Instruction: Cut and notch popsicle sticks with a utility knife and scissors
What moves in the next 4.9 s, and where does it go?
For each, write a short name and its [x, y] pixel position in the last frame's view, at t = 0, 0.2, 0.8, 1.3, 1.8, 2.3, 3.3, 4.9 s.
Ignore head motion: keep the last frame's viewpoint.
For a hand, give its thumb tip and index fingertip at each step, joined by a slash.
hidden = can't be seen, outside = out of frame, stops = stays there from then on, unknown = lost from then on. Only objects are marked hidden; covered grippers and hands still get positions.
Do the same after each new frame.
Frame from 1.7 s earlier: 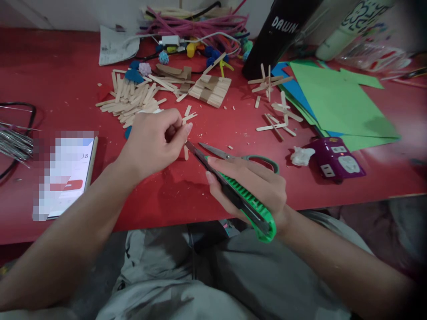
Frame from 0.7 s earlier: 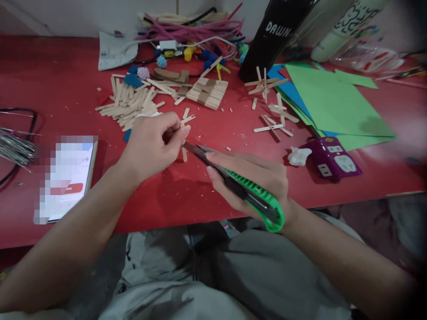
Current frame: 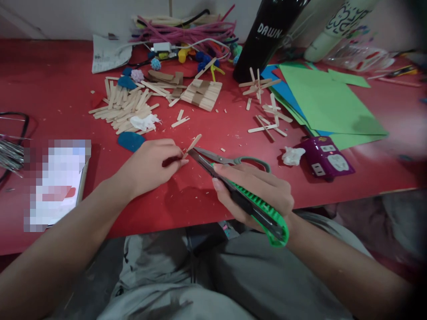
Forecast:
green utility knife: [242, 196] [252, 186] [258, 172] [248, 184] [254, 178] [256, 173] [246, 179] [248, 176]
notched popsicle stick: [191, 147] [199, 136] [196, 126] [195, 127] [197, 126] [198, 125] [192, 118] hidden
left hand: [185, 159]/[180, 166] [186, 152]/[184, 159] [190, 150]/[186, 162] [187, 151]/[186, 161] [188, 149]/[187, 159] [187, 149]/[185, 158] [181, 144]/[183, 154] unknown
right hand: [219, 184]/[210, 173] [227, 174]/[224, 164] [226, 158]/[229, 147] [221, 164]/[224, 153] [228, 159]/[230, 153] [228, 157]/[230, 152] [222, 153]/[224, 148] [221, 157]/[221, 153]

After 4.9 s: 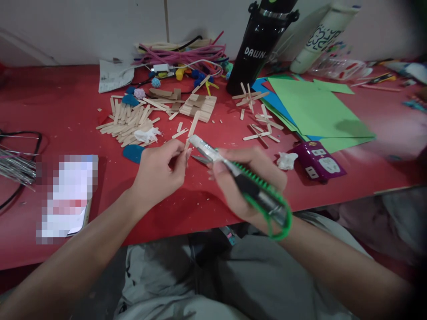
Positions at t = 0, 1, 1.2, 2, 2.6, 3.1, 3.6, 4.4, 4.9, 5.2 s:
green utility knife: [243, 181] [250, 161] [249, 164] [247, 179] [241, 184] [241, 185] [231, 193] [229, 198] [232, 189] [235, 184]
notched popsicle stick: hidden [195, 140] [194, 141] [196, 151] [196, 149] [197, 149] [193, 154] [194, 149] [194, 145] [193, 143]
right hand: [218, 165]/[218, 162] [223, 150]/[225, 150] [222, 151]/[224, 151] [222, 168]/[219, 165] [218, 173]/[215, 168] [218, 173]/[214, 168] [211, 178]/[209, 172] [212, 181]/[203, 175] [213, 177]/[202, 180] [213, 176]/[208, 174]

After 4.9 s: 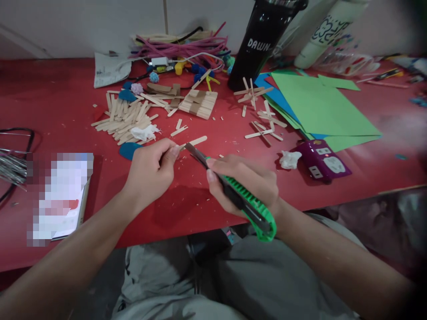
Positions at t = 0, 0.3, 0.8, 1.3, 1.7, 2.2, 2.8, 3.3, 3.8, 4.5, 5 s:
green utility knife: [234, 191] [236, 186] [236, 184] [235, 185] [233, 179] [232, 185] [225, 175] [228, 176] [228, 177] [230, 176] [224, 194]
notched popsicle stick: [193, 143] [192, 141] [192, 140] [192, 139] [187, 140] [189, 140] [184, 136] [186, 137] [187, 136] [187, 136] [189, 141]
left hand: [177, 149]/[173, 164] [175, 149]/[172, 163] [175, 147]/[172, 160] [175, 146]/[171, 162] [173, 146]/[169, 162] [173, 146]/[169, 162] [170, 145]/[167, 160] [172, 145]/[167, 160] [171, 143]/[166, 159] [171, 142]/[166, 158] [173, 145]/[168, 160]
right hand: [213, 178]/[202, 181] [213, 177]/[208, 175] [215, 188]/[208, 165] [222, 170]/[221, 171] [217, 175]/[218, 175] [215, 175]/[214, 176] [212, 174]/[210, 174] [212, 175]/[209, 176] [210, 174]/[208, 176] [216, 167]/[214, 168] [213, 171]/[212, 173]

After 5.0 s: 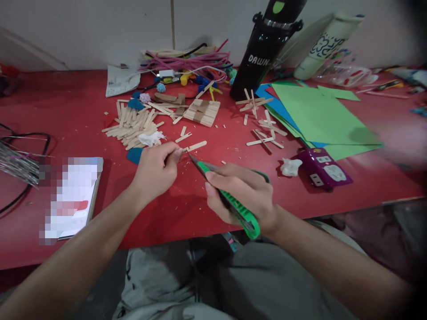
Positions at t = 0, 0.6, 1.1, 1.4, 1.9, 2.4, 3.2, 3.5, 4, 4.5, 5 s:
green utility knife: [225, 196] [228, 184] [242, 162] [246, 155] [262, 152] [253, 145] stops
grey-green handled scissors: [250, 174] [250, 174] [250, 174] [250, 174] [250, 174] [250, 174] [250, 174] [250, 174] [250, 174] [250, 174] [236, 177]
notched popsicle stick: [193, 148] [191, 144] [192, 140] [200, 147] [204, 151] [217, 163] [227, 183] [226, 193] [227, 189] [229, 194] [206, 166]
left hand: [178, 151]/[173, 164] [178, 151]/[172, 165] [176, 148]/[173, 161] [183, 152]/[180, 165] [186, 155]/[181, 169] [198, 164]/[189, 179] [208, 179]/[192, 194] [202, 182]/[191, 195] [202, 179]/[195, 195] [203, 182]/[192, 198] [193, 167]/[189, 178]

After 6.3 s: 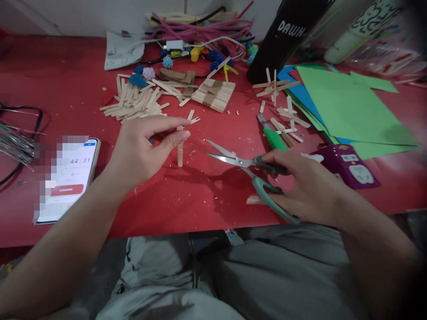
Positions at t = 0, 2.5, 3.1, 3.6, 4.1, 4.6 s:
notched popsicle stick: [180, 148] [188, 158] stops
left hand: [190, 133]/[192, 128] [194, 143]/[197, 151] stops
right hand: [247, 188]/[255, 173] [253, 181]/[252, 176] unknown

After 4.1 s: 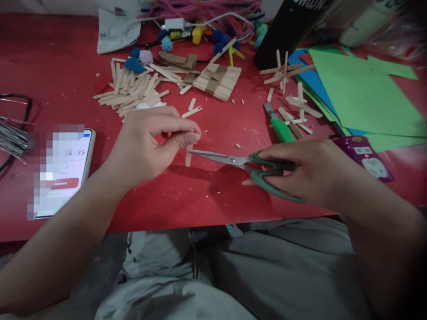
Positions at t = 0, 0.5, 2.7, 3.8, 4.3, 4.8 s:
grey-green handled scissors: [248, 164] [249, 164] [249, 164] [251, 169] [269, 149] hidden
notched popsicle stick: [189, 150] [189, 151] [189, 153] [192, 154] [189, 154] [203, 156]
left hand: [197, 133]/[201, 141] [196, 134]/[200, 142] [202, 136]/[206, 140] [204, 138]/[209, 147] [200, 133]/[206, 133] [210, 129]/[204, 132]
right hand: [258, 174]/[258, 173] [259, 174]/[260, 173] [258, 173]/[258, 173] [259, 176]/[271, 180] [253, 165]/[273, 161] unknown

